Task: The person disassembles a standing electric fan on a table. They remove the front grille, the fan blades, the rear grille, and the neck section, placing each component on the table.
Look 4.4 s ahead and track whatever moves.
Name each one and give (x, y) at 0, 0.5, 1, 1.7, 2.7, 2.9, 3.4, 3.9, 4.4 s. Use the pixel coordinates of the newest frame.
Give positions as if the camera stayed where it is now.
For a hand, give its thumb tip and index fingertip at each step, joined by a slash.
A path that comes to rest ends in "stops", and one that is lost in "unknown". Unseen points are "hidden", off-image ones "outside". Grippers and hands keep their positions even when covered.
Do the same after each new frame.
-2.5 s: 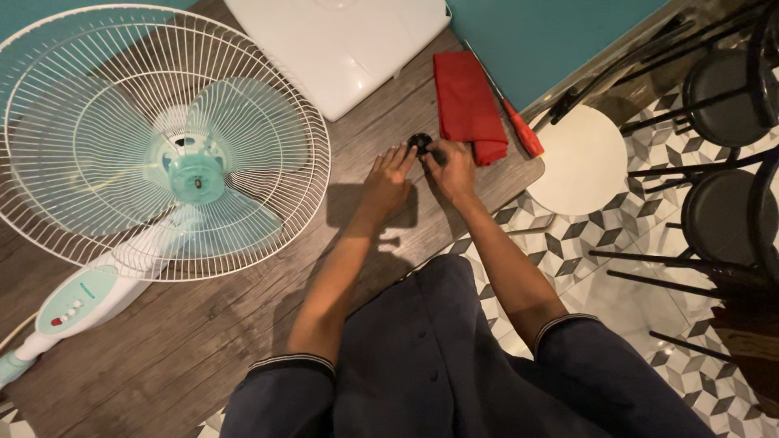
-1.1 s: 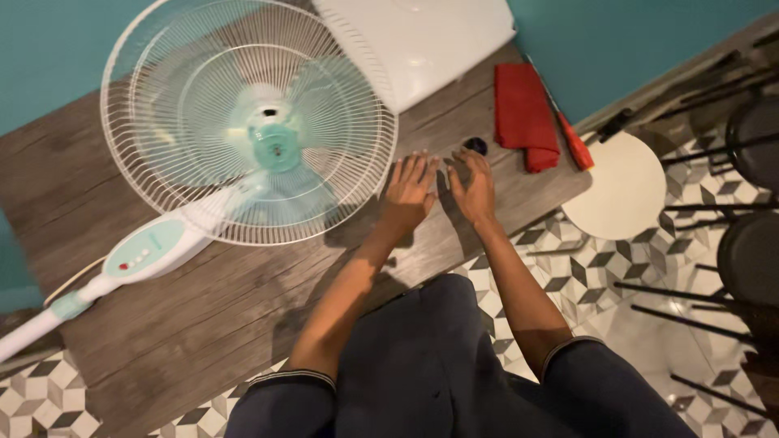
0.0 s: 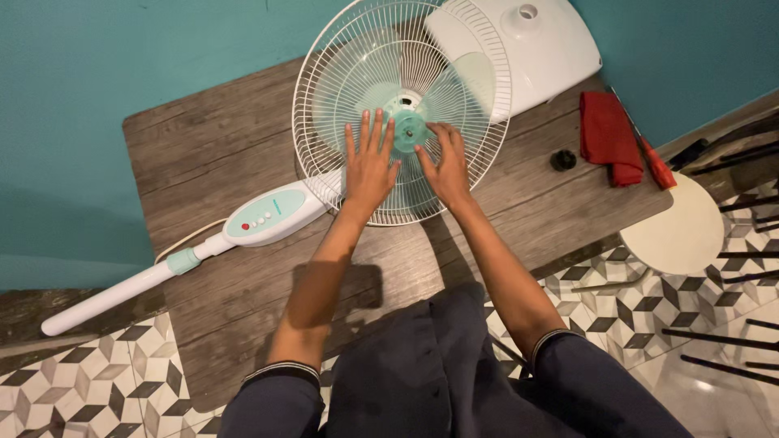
left hand: (401, 161)/(392, 117) (399, 165)/(393, 117) (400, 168)/(396, 119) (401, 167)/(395, 119) (401, 164)/(391, 122) (401, 163)/(389, 123) (402, 169)/(394, 131) stops
right hand: (416, 148)/(430, 124) (412, 137)/(431, 129) (410, 138)/(432, 129) (410, 139)/(431, 137) (409, 134)/(429, 136) (409, 135)/(428, 137) (412, 146)/(431, 147) stops

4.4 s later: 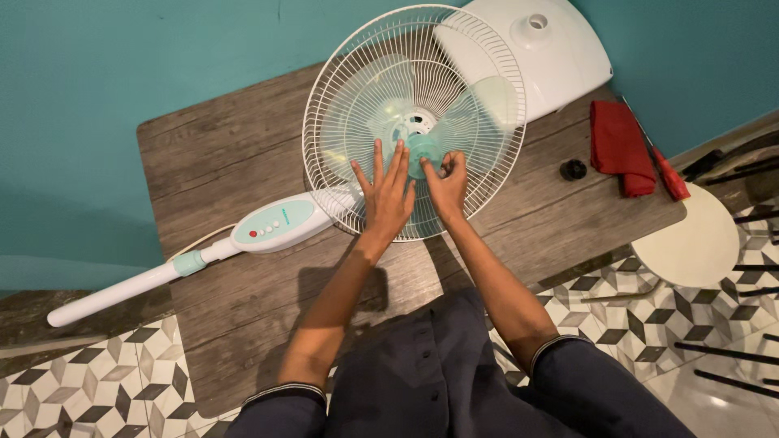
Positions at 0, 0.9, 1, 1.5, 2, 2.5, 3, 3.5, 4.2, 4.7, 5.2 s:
black blade cap nut: (572, 170) (572, 170) (572, 170) (572, 170) (572, 170) hidden hidden hidden (581, 181) (700, 168) (673, 168)
translucent teal fan blade: (422, 155) (430, 154) (431, 155) (451, 161) (486, 176) (537, 188) (596, 183) (602, 147) (563, 122) (600, 146) (600, 179)
left hand: (413, 183)/(406, 148) (421, 183)/(412, 149) (422, 182)/(414, 148) (445, 190)/(434, 150) (484, 205)/(468, 161) (531, 214)/(519, 168) (592, 210)/(576, 162) (593, 173)/(576, 127) (547, 147)/(540, 98) (586, 173)/(575, 127) (591, 204)/(580, 159)
right hand: (422, 158)/(442, 162) (432, 158)/(452, 158) (435, 159)/(453, 158) (462, 169)/(470, 157) (501, 183)/(503, 176) (551, 194)/(551, 187) (608, 189)/(610, 181) (644, 175)/(630, 169) (573, 193)/(577, 172) (683, 174)/(701, 161) (656, 177)/(694, 153)

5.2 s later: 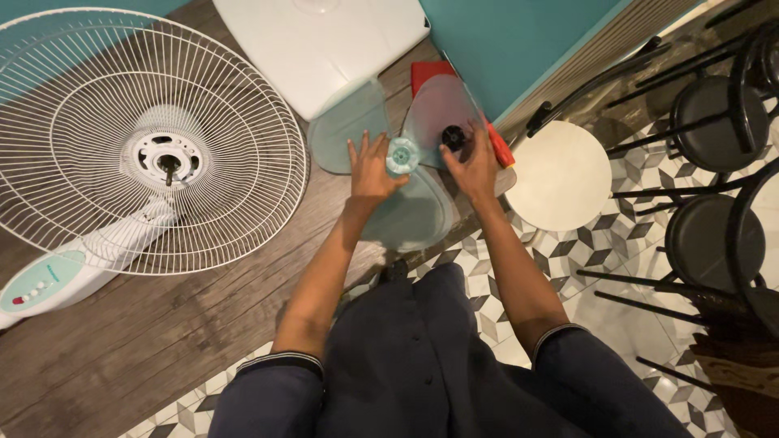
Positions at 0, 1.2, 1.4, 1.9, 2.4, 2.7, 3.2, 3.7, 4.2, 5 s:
black blade cap nut: (454, 137) (423, 146) (414, 150) (411, 154) (406, 157) (405, 156) (405, 157) (406, 148) stops
left hand: (406, 180)/(388, 138) (407, 184)/(383, 149) (402, 187)/(381, 156) (403, 197)/(385, 161) (405, 193)/(388, 155) (406, 194)/(388, 156) (405, 197)/(389, 157) (406, 193)/(389, 154) (402, 196)/(384, 159) (372, 212)/(354, 177)
right hand: (444, 148)/(470, 121) (417, 163)/(429, 133) (414, 167)/(416, 137) (419, 167)/(397, 146) (423, 167)/(410, 146) (418, 171)/(411, 151) (416, 172)/(417, 154) (417, 172)/(414, 153) (414, 172)/(415, 152) (376, 185)/(377, 163)

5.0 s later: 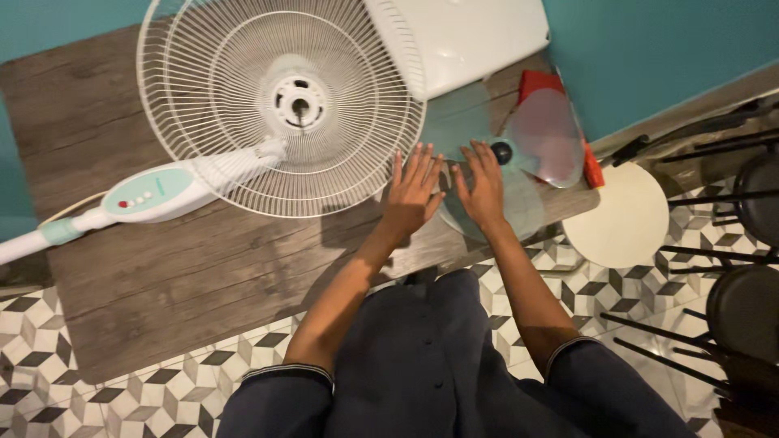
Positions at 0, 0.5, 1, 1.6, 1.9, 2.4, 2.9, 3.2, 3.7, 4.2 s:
white grille lock ring: (298, 103) (298, 103) (298, 103) (298, 103) (279, 70) (278, 77) (282, 77) (283, 82) (279, 82) (275, 80)
left hand: (444, 194)/(440, 154) (373, 182)/(367, 143) (317, 164)/(303, 125) (302, 136)/(287, 86) (291, 145)/(286, 90) (281, 143)/(284, 98) (309, 140)/(287, 79) (309, 141)/(289, 83) (309, 145)/(287, 89) (310, 154)/(286, 90)
right hand: (456, 168)/(464, 147) (400, 160)/(409, 137) (348, 149)/(357, 126) (304, 109)/(324, 70) (299, 100)/(313, 60) (297, 105)/(312, 70) (303, 109)/(315, 70) (308, 115)/(312, 75) (301, 117)/(305, 79) (295, 112)/(295, 81)

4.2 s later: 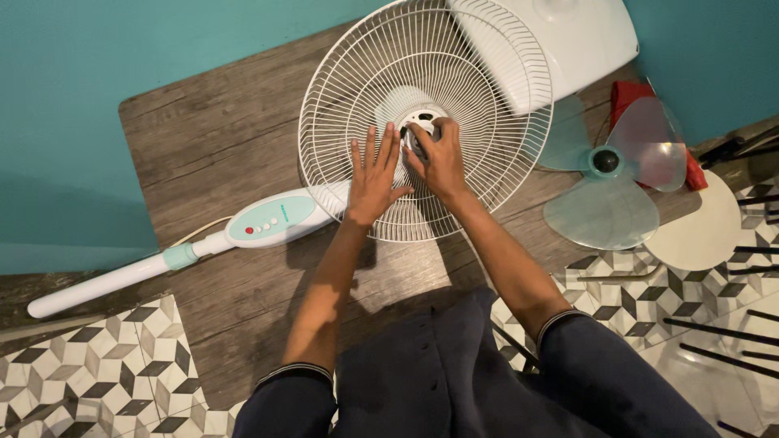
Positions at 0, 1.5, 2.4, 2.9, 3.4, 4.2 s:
right hand: (406, 153)/(410, 124) (412, 157)/(422, 118) (424, 150)/(409, 127) (407, 156)/(435, 121) (421, 158)/(418, 123) (418, 160)/(420, 121)

